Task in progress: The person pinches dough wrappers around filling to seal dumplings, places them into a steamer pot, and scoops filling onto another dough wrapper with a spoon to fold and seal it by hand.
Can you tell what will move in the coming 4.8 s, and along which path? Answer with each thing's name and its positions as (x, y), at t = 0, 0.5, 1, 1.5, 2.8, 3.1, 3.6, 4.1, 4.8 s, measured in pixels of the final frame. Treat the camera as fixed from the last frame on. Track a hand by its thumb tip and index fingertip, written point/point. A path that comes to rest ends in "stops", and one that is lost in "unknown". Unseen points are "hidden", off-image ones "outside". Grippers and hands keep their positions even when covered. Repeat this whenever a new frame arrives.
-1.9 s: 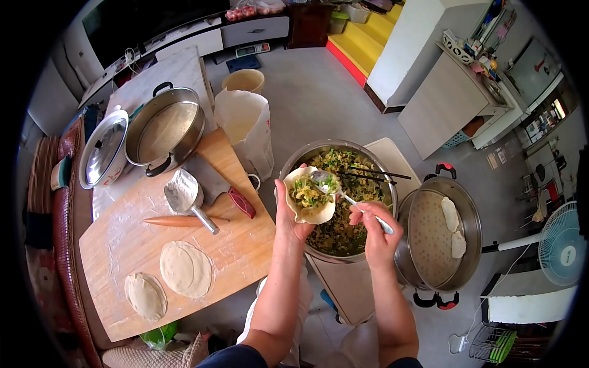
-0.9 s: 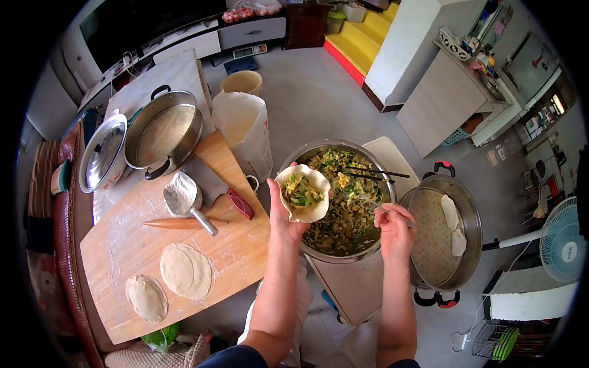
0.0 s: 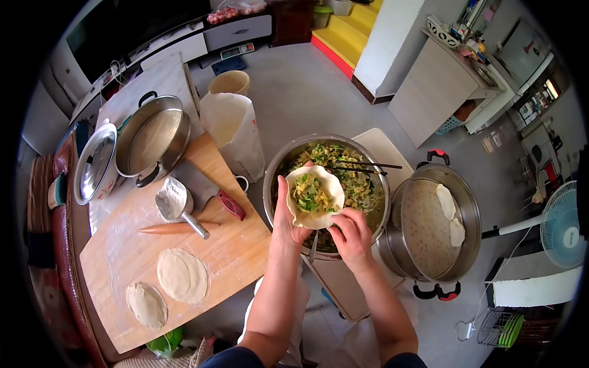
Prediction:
dough wrapper with vegetable filling (dumpling): (315, 197) (313, 203) (315, 202) (314, 198) (309, 194) (313, 196) (309, 192) (302, 190) (301, 190)
left hand: (279, 175)/(311, 162) (296, 179)/(326, 176) (289, 177)/(323, 172) (282, 175)/(315, 163) (273, 182)/(302, 164) (275, 180)/(307, 162) (272, 184)/(302, 167) (267, 187)/(299, 174) (270, 187)/(301, 174)
right hand: (331, 228)/(334, 218) (326, 211)/(331, 207) (326, 215)/(329, 209) (324, 230)/(326, 207) (327, 212)/(337, 198) (342, 199)/(344, 189) (306, 218)/(311, 210) (310, 206)/(314, 201) (310, 208)/(307, 196)

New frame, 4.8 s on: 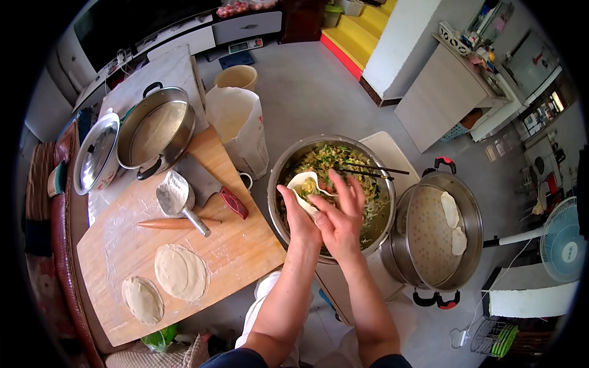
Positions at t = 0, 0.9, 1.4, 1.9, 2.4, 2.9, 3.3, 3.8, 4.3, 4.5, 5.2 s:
dough wrapper with vegetable filling (dumpling): (308, 192) (315, 198) (318, 199) (315, 195) (316, 190) (319, 194) (321, 193) (317, 191) (313, 188) stops
left hand: (276, 187)/(309, 175) (278, 185)/(310, 174) (277, 186)/(307, 174) (277, 187)/(310, 176) (285, 183)/(311, 170) (288, 184)/(315, 169) (326, 190)/(321, 171) (326, 190)/(319, 172) (321, 187)/(316, 169) (321, 188)/(317, 170) (288, 187)/(314, 168)
right hand: (317, 211)/(315, 199) (339, 201)/(337, 192) (354, 212)/(351, 201) (317, 220)/(325, 212) (332, 198)/(340, 196) (331, 199)/(337, 186) (334, 196)/(337, 187) (334, 190)/(336, 183) (330, 186)/(333, 179) (330, 184)/(332, 176) (322, 188)/(326, 180)

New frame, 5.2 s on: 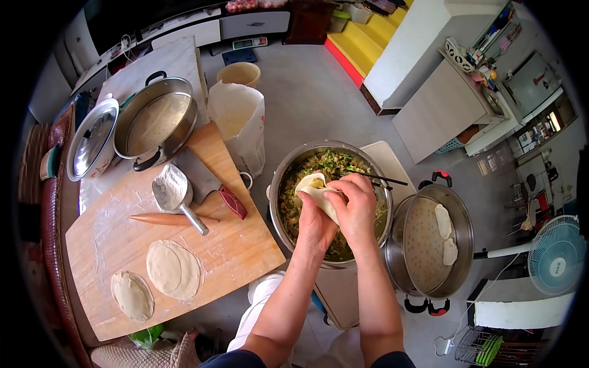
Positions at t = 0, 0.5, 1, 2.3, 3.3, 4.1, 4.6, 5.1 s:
dough wrapper with vegetable filling (dumpling): (318, 193) (317, 194) (323, 201) (333, 203) (377, 222) (391, 229) stops
left hand: (294, 191)/(321, 173) (298, 191)/(323, 173) (285, 188)/(313, 172) (285, 193)/(318, 174) (364, 241)/(362, 191) (366, 226)/(367, 219) (361, 221)/(361, 210) (363, 229)/(363, 212)
right hand: (328, 194)/(333, 186) (331, 191)/(331, 187) (352, 216)/(363, 196) (336, 246)/(347, 182) (383, 238)/(379, 201) (393, 244)/(388, 207) (392, 237)/(388, 205) (393, 238)/(387, 205)

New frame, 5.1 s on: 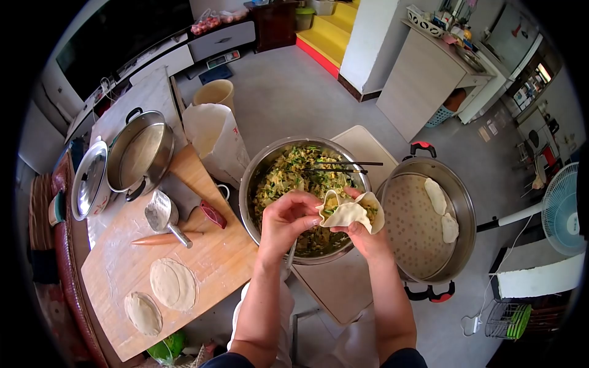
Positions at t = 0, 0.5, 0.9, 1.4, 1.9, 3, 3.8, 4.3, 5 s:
left hand: (319, 219)/(316, 202) (318, 213)/(316, 201) (320, 215)/(322, 203) (328, 221)/(325, 206) (324, 216)/(319, 209) (323, 211)/(314, 199) (331, 216)/(320, 198) (326, 213)/(319, 204) (322, 213)/(326, 206)

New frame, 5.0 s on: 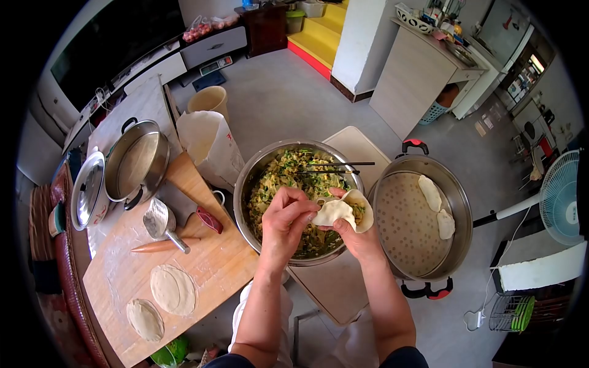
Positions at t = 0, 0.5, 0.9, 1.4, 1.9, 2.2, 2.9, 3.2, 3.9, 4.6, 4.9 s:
left hand: (312, 214)/(316, 208) (310, 214)/(308, 199) (312, 215)/(305, 190) (309, 213)/(305, 204) (319, 216)/(315, 206) (315, 213)/(305, 199) (320, 213)/(315, 196) (317, 214)/(314, 204) (284, 212)/(286, 166) (318, 214)/(315, 205) (317, 212)/(313, 206)
right hand: (337, 220)/(334, 190) (325, 233)/(328, 195) (331, 228)/(330, 196) (330, 227)/(329, 196) (327, 225)/(333, 194) (327, 225)/(331, 194) (326, 226)/(333, 195) (323, 229)/(329, 196) (334, 225)/(335, 192) (340, 224)/(341, 190) (333, 226)/(336, 192)

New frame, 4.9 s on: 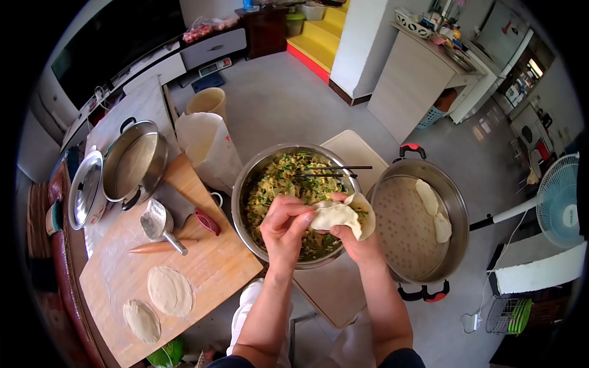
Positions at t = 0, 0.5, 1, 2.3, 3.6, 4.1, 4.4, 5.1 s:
dough wrapper with vegetable filling (dumpling): (341, 216) (335, 223) (322, 219) (317, 214) (321, 215) (322, 217) stops
left hand: (315, 215)/(311, 209) (327, 245)/(321, 192) (309, 234)/(310, 201) (311, 223)/(310, 199) (321, 225)/(318, 201) (327, 229)/(325, 204) stops
right hand: (331, 229)/(334, 196) (317, 234)/(328, 202) (335, 249)/(337, 202) (341, 230)/(346, 213) (343, 223)/(348, 209) (349, 218)/(353, 211) (350, 222)/(352, 212) (346, 224)/(351, 213)

